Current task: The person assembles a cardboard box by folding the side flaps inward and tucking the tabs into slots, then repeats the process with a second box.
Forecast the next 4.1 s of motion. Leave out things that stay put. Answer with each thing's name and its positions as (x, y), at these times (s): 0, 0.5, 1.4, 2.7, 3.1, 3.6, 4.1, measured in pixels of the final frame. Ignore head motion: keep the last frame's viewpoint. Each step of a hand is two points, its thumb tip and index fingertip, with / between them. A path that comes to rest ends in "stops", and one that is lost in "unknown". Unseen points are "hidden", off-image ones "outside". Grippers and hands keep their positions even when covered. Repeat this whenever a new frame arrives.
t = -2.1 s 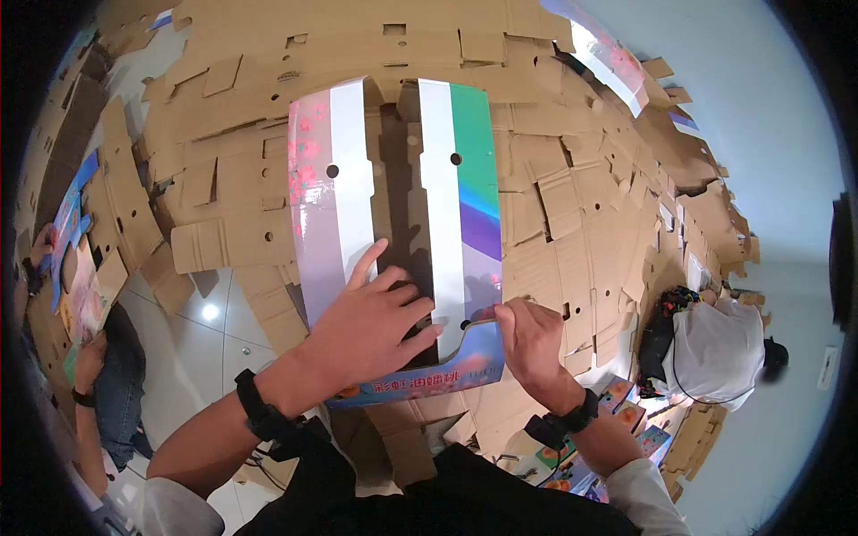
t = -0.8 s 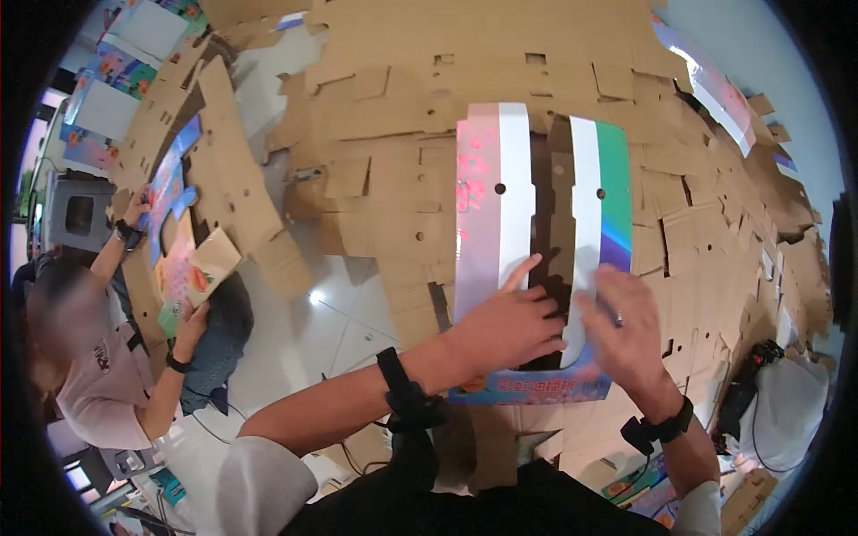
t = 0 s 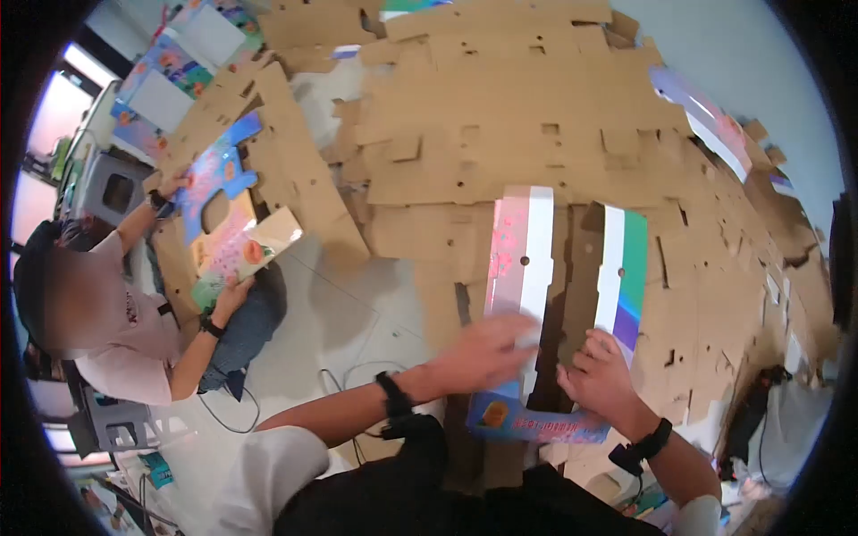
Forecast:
colorful printed peach box: (563, 311) (576, 317) (574, 316) (572, 314) (627, 335) (646, 392) (814, 306)
left hand: (519, 365)/(534, 348) (493, 392)/(495, 388) (499, 376)/(495, 361) (321, 482)/(320, 483) (310, 439)/(310, 440) (302, 385)/(301, 388) (306, 327)/(307, 330)
right hand: (560, 371)/(575, 373) (540, 382)/(550, 365) (515, 405)/(521, 399) (529, 393)/(545, 367) (605, 401)/(640, 361) (624, 436)/(646, 429) unknown

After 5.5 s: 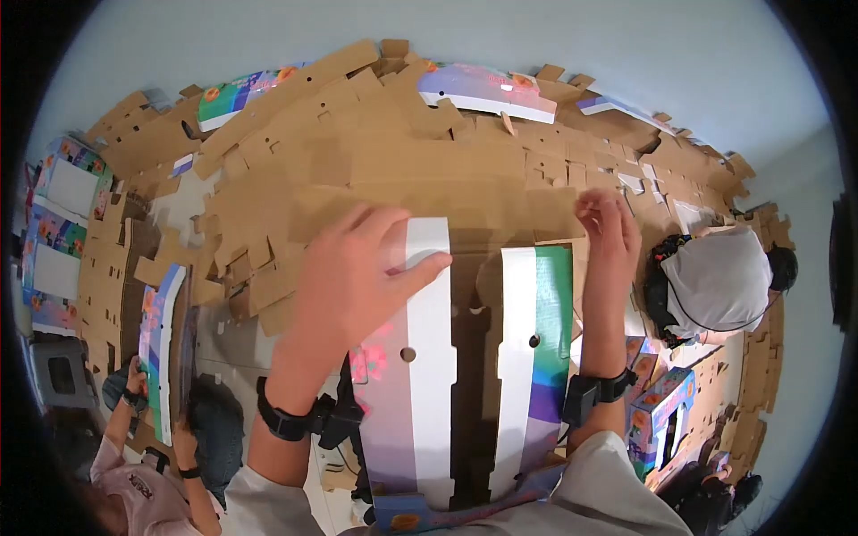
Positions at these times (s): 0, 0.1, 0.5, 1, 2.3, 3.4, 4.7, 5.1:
colorful printed peach box: (463, 362) (471, 364) (460, 350) (442, 348) (482, 341) (453, 362) (447, 343) (447, 333)
left hand: (423, 268)/(398, 236) (407, 279)/(387, 264) (299, 237)/(288, 225) (308, 256)/(304, 210) (335, 292)/(312, 243) (292, 351)/(271, 312) (437, 432)/(420, 381) (434, 432)/(388, 384)
right hand: (597, 204)/(583, 198) (615, 223)/(606, 215) (574, 202)/(546, 193) (570, 189)/(548, 172) (583, 284)/(569, 312) (582, 310)/(556, 286) (463, 437)/(553, 341) (494, 415)/(546, 350)

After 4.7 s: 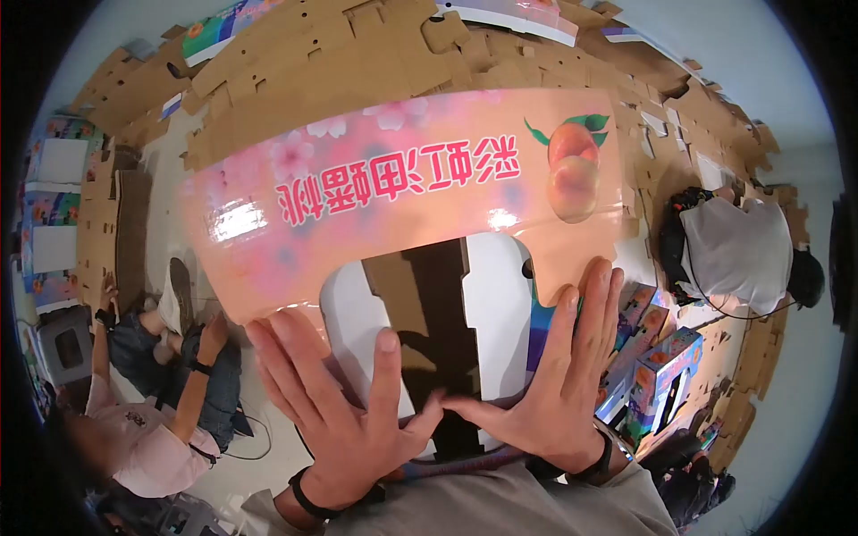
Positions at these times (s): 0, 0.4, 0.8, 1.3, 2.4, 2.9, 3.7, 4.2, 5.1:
colorful printed peach box: (418, 275) (419, 272) (432, 266) (680, 372) (671, 349) stops
foldable printed cardboard box blank: (322, 67) (322, 67) (322, 67) (322, 67) (356, 101) (346, 103) (451, 164) (450, 164) (465, 172)
left hand: (415, 386)/(387, 324) (410, 387)/(344, 327) (360, 393)/(331, 329) (428, 261)/(451, 248) (381, 225)/(382, 177) (367, 230)/(384, 202) (326, 210)/(327, 206) (361, 282)/(375, 248) (371, 272)/(379, 233)
right hand: (448, 393)/(571, 283) (487, 371)/(560, 292) (541, 343)/(571, 260) (707, 415)/(701, 394) (424, 73)/(421, 77) (451, 86)/(450, 69) (527, 275)/(525, 273) (472, 286)/(479, 275) (558, 269)/(556, 251)

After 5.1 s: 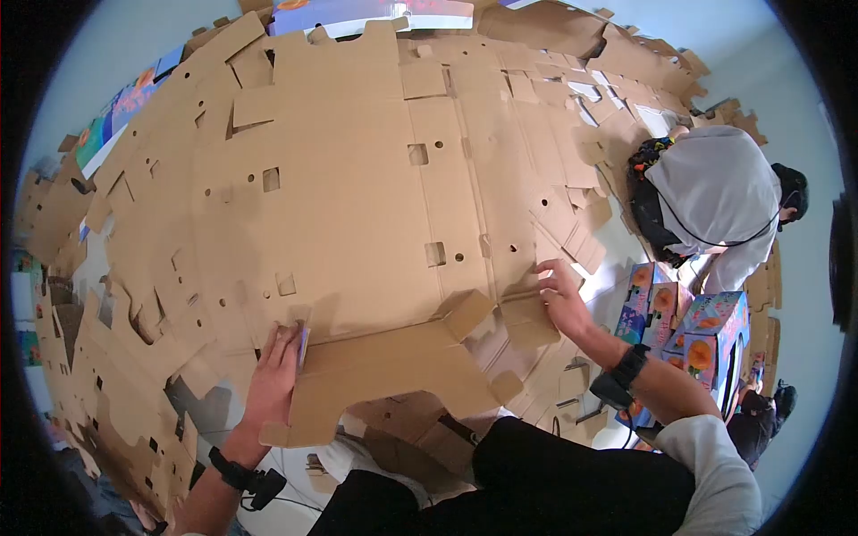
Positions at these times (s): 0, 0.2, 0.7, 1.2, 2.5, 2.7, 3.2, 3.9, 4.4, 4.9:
foldable printed cardboard box blank: (349, 221) (345, 230) (355, 262) (346, 281) (313, 296) (313, 291) (319, 289) (329, 293) (310, 280) (311, 279)
left hand: (308, 380)/(300, 331) (307, 385)/(300, 337) (328, 394)/(334, 356) (285, 397)/(270, 371) (372, 413)/(399, 379) (380, 418)/(416, 376) (396, 391)/(437, 355) (380, 359)/(401, 332) (373, 364)/(389, 340) (374, 364)/(394, 338)
right hand: (542, 296)/(532, 274) (543, 300)/(526, 287) (499, 320)/(489, 310) (460, 337)/(443, 285) (442, 357)/(451, 264) (446, 355)/(438, 286) (484, 332)/(437, 299) (468, 344)/(458, 300) (455, 307)/(437, 277) (443, 304)/(433, 285)

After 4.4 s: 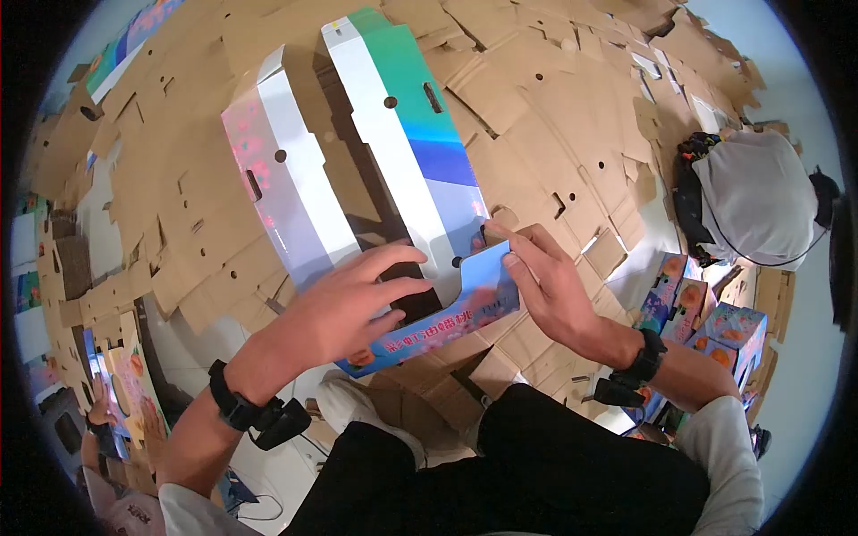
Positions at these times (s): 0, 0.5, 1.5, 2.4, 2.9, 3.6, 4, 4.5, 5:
left hand: (402, 316)/(426, 290) (403, 315)/(432, 288) (404, 316)/(427, 293) (400, 312)/(425, 291) (398, 310)/(425, 290) (394, 312)/(426, 290) (397, 308)/(431, 289) (403, 298)/(423, 287) (410, 294)/(421, 284)
right hand: (508, 262)/(492, 223) (496, 255)/(487, 232) (478, 288)/(495, 266) (464, 267)/(492, 255) (461, 265)/(493, 254) (459, 259)/(484, 212) (462, 212)/(479, 195) (467, 202)/(474, 192) (483, 195)/(478, 206)

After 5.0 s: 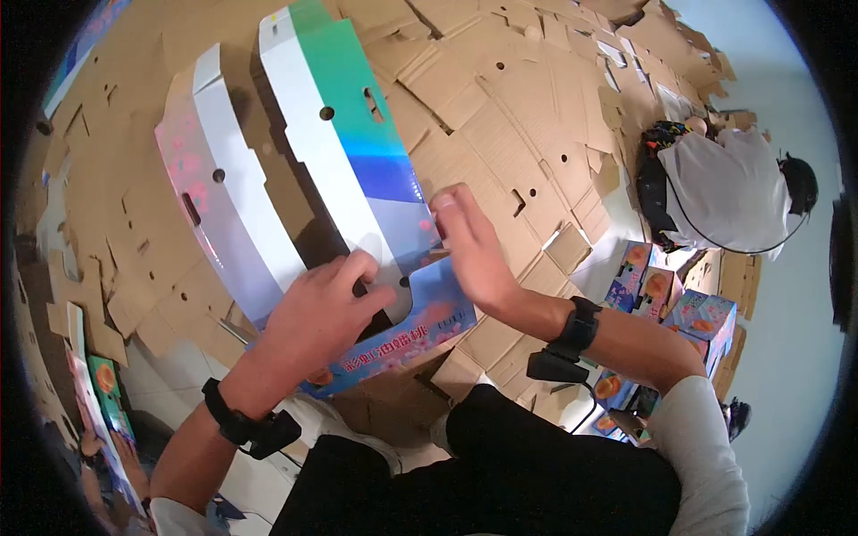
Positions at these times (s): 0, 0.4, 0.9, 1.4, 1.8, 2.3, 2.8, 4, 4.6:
foldable printed cardboard box blank: (308, 208) (303, 206) (314, 212) (317, 218) (316, 218) (321, 223) (320, 224) (323, 230) (327, 233)
left hand: (363, 310)/(374, 299) (364, 305)/(382, 293) (369, 309)/(388, 297) (369, 312)/(391, 297) (373, 312)/(388, 297) (380, 312)/(399, 292) (378, 315)/(393, 299) (377, 319)/(396, 302) (380, 346)/(404, 323)
right hand: (436, 200)/(432, 210) (451, 201)/(439, 224) (450, 308)/(441, 278) (466, 313)/(455, 282) (456, 297)/(448, 272) (454, 305)/(470, 298) (447, 280)/(460, 265) (441, 279)/(460, 268) (468, 337)/(462, 283)

